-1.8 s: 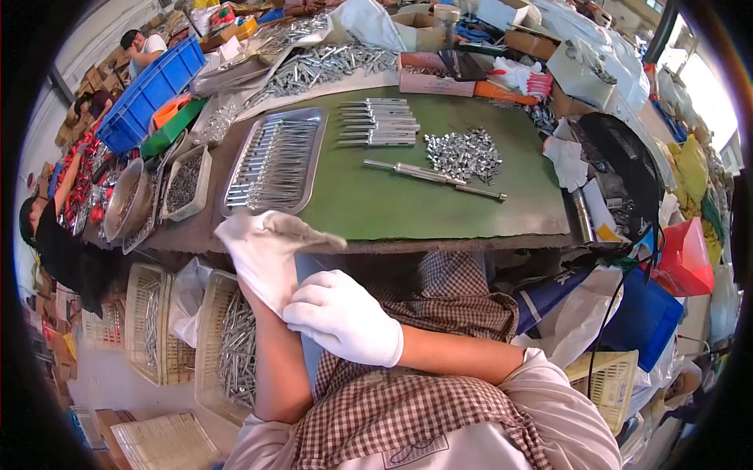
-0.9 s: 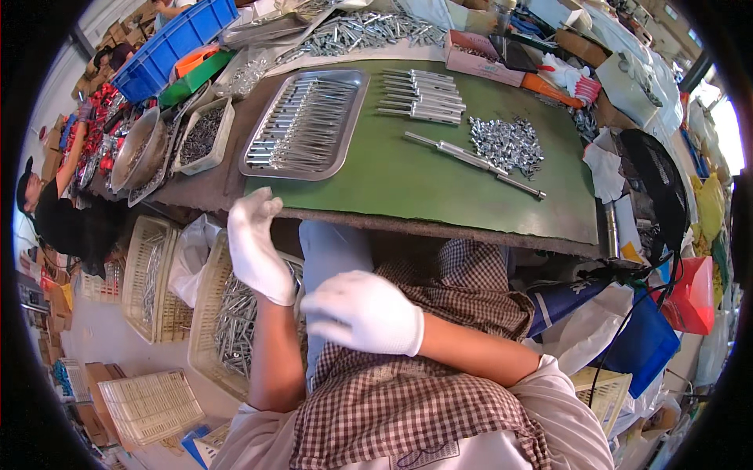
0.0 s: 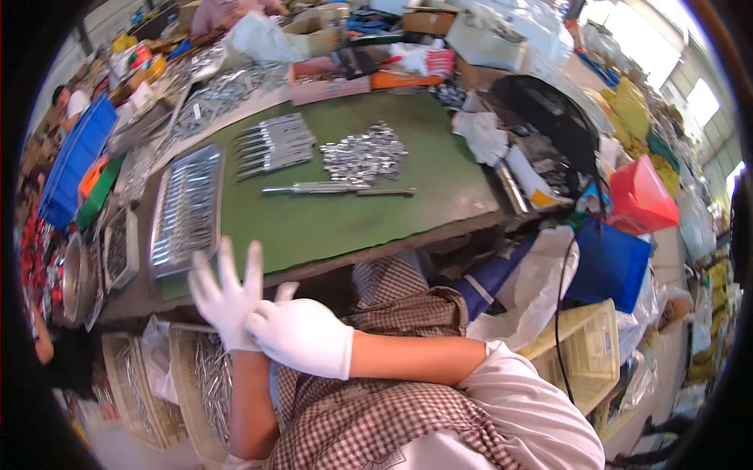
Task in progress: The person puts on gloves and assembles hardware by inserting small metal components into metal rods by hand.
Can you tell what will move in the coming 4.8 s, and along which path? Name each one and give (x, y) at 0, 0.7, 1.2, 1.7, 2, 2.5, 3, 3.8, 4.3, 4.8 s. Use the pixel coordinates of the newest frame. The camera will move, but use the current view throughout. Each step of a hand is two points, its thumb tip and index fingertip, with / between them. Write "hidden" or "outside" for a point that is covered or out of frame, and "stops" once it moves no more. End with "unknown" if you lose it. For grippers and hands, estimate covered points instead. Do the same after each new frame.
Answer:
slotted silver metal rod: (316, 188) (316, 188) (316, 188) (318, 196) (319, 207) (331, 208) (325, 245) (323, 245) (297, 297) (228, 364)
thin steel punch tool: (386, 192) (386, 192) (386, 192) (389, 198) (392, 203) (386, 194) (367, 209) (365, 229) (484, 138) (320, 236)
spare white glove with red cuff: (481, 135) (481, 135) (481, 135) (481, 135) (481, 135) (481, 135) (481, 135) (481, 135) (468, 140) (304, 225)
left hand: (290, 285)/(251, 238) (285, 271)/(260, 241) (281, 269)/(275, 259) (331, 201)/(332, 179) (336, 208)/(342, 192) (330, 219)/(342, 202) (334, 249)/(342, 231) (341, 250)/(340, 239) (312, 297)/(314, 278) (234, 364)/(225, 348)
right hand: (258, 347)/(264, 331) (294, 325)/(280, 315) (310, 327)/(302, 317) (405, 205)/(405, 193) (406, 210)/(409, 199) (383, 201)/(382, 193) (368, 215)/(368, 206) (365, 234)/(360, 230) (479, 145)/(475, 128) (313, 241)/(313, 225)

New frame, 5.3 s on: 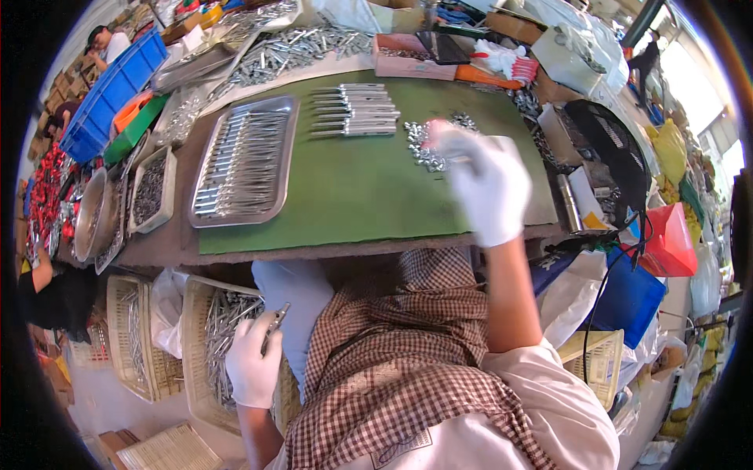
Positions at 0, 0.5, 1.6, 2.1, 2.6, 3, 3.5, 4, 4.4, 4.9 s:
slotted silver metal rod: (269, 330) (387, 244) (405, 232) (399, 240) (386, 243) (384, 248) (383, 251) (383, 247) (379, 245) (255, 317)
thin steel punch tool: (464, 162) (459, 235) (451, 163) (463, 183) (473, 209) (453, 228) (439, 230) (476, 190) (467, 203) (496, 198)
spare white glove with red cuff: (447, 141) (556, 173) stops
left hand: (274, 333)/(269, 314) (411, 246)/(421, 225) (430, 223)/(430, 219) (424, 234)/(426, 224) (413, 239)/(416, 226) (415, 239)/(419, 226) (412, 244)/(412, 234) (414, 240)/(421, 223) (416, 237)/(414, 227) (267, 313)/(257, 295)
right hand: (458, 158)/(445, 145) (441, 236)/(435, 219) (448, 167)/(448, 160) (463, 188)/(461, 177) (467, 213)/(467, 203) (443, 230)/(441, 221) (445, 229)/(436, 211) (496, 167)/(475, 203) (467, 185)/(461, 218) (491, 203)/(479, 193)

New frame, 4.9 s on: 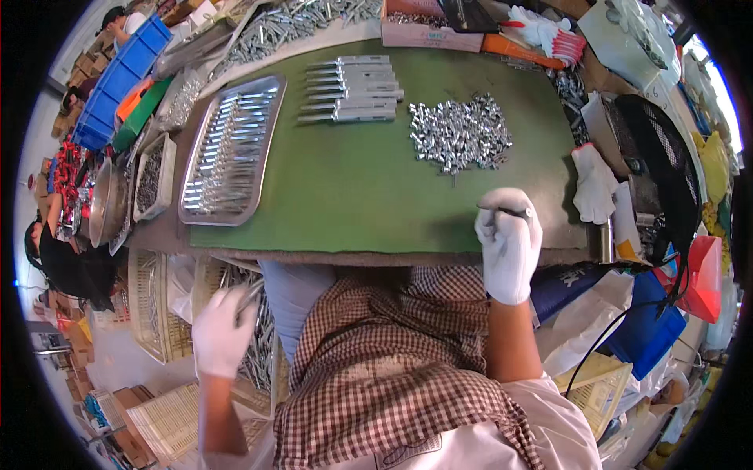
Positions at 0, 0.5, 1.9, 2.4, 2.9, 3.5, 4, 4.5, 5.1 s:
thin steel punch tool: (508, 211) (492, 214) (477, 177) (461, 224) (511, 158) (472, 234) (468, 236) (499, 203) (523, 207)
slotted silver metal rod: (349, 116) (343, 113) (380, 239) (376, 238) (392, 245) (384, 246) (383, 246) (384, 246) (330, 260)
left hand: (251, 309)/(242, 291) (360, 127)/(362, 104) (410, 241)/(422, 225) (416, 239)/(423, 220) (422, 246)/(431, 231) (422, 247)/(432, 226) (422, 249)/(434, 226) (426, 245)/(437, 228) (356, 256)/(355, 235)
right hand: (501, 216)/(486, 202) (484, 194)/(464, 188) (455, 185)/(471, 183) (446, 228)/(453, 216) (498, 161)/(507, 156) (455, 236)/(458, 226) (454, 239)/(460, 227) (524, 180)/(488, 214) (542, 186)/(510, 217)

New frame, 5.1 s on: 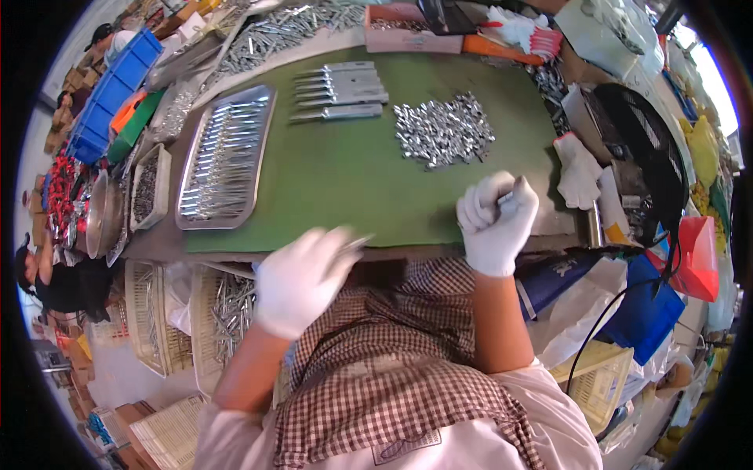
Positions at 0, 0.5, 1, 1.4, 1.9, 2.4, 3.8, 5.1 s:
thin steel punch tool: (506, 197) (480, 204) (447, 198) (447, 208) (454, 207) (480, 71) (467, 162) (478, 187)
slotted silver metal rod: (339, 113) (339, 113) (328, 186) (364, 230) (367, 228) (373, 241) stops
left hand: (349, 256)/(346, 235) (339, 160)/(342, 138) (352, 190)/(354, 169) (387, 238)/(402, 204) (389, 231)/(406, 207) (401, 241)/(410, 224) (405, 241)/(414, 226) (405, 237)/(416, 219)
right hand: (524, 176)/(494, 208) (472, 188)/(455, 168) (446, 203)/(434, 183) (432, 214)/(425, 208) (433, 216)/(437, 204) (474, 76)/(475, 74) (464, 170)/(473, 165) (475, 170)/(456, 189)

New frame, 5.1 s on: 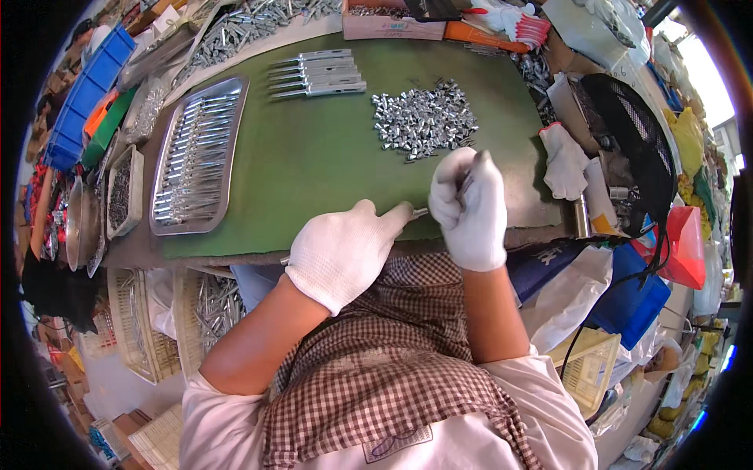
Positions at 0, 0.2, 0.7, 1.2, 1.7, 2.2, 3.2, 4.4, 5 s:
thin steel punch tool: (466, 180) (468, 180) (465, 197) (474, 180) (450, 209) (437, 211) (443, 201) (450, 207) (458, 202)
slotted silver metal rod: (356, 236) (352, 237) (360, 238) (372, 218) (362, 226) (347, 232) (347, 226) hidden (356, 225)
left hand: (390, 232)/(401, 213) (391, 231)/(397, 217) (392, 229)/(389, 220) (413, 216)/(402, 202) (406, 222)/(399, 202) (389, 226)/(390, 203) (381, 226)/(388, 203) unknown
right hand: (463, 162)/(443, 182) (486, 150)/(458, 197) (474, 167)/(456, 217) (499, 154)/(470, 191) (429, 211)/(428, 200) (414, 215)/(416, 203) (425, 210)/(426, 195) (430, 213)/(432, 196) (434, 204)/(436, 190)

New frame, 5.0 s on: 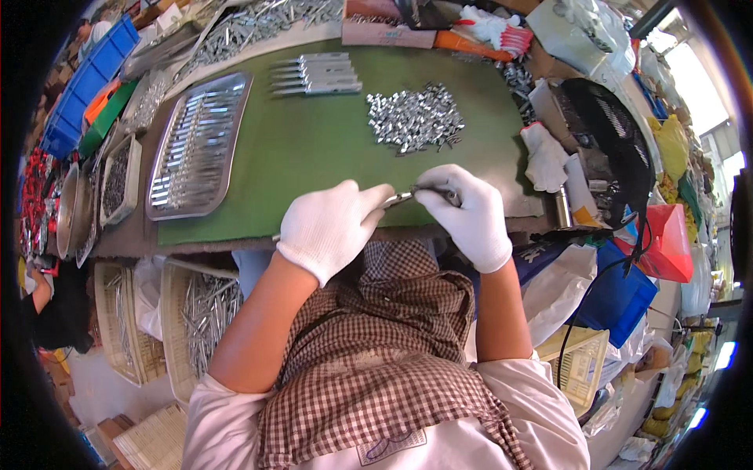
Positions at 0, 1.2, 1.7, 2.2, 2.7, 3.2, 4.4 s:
thin steel punch tool: (445, 193) (463, 165) (434, 174) (432, 263) (431, 229) (430, 201) (421, 208)
slotted silver metal rod: (347, 215) (346, 216) (373, 221) (348, 215) (349, 220) (349, 220) (341, 226)
left hand: (381, 212)/(382, 198) (379, 211)/(379, 198) (398, 215)/(398, 208) (383, 209)/(384, 198) (380, 217)/(386, 202) stops
right hand: (422, 195)/(423, 182) (450, 168)/(452, 155) (421, 167)/(419, 166) (424, 282)/(426, 280) (392, 302)/(388, 298) (419, 203)/(418, 185) (407, 210)/(409, 198)

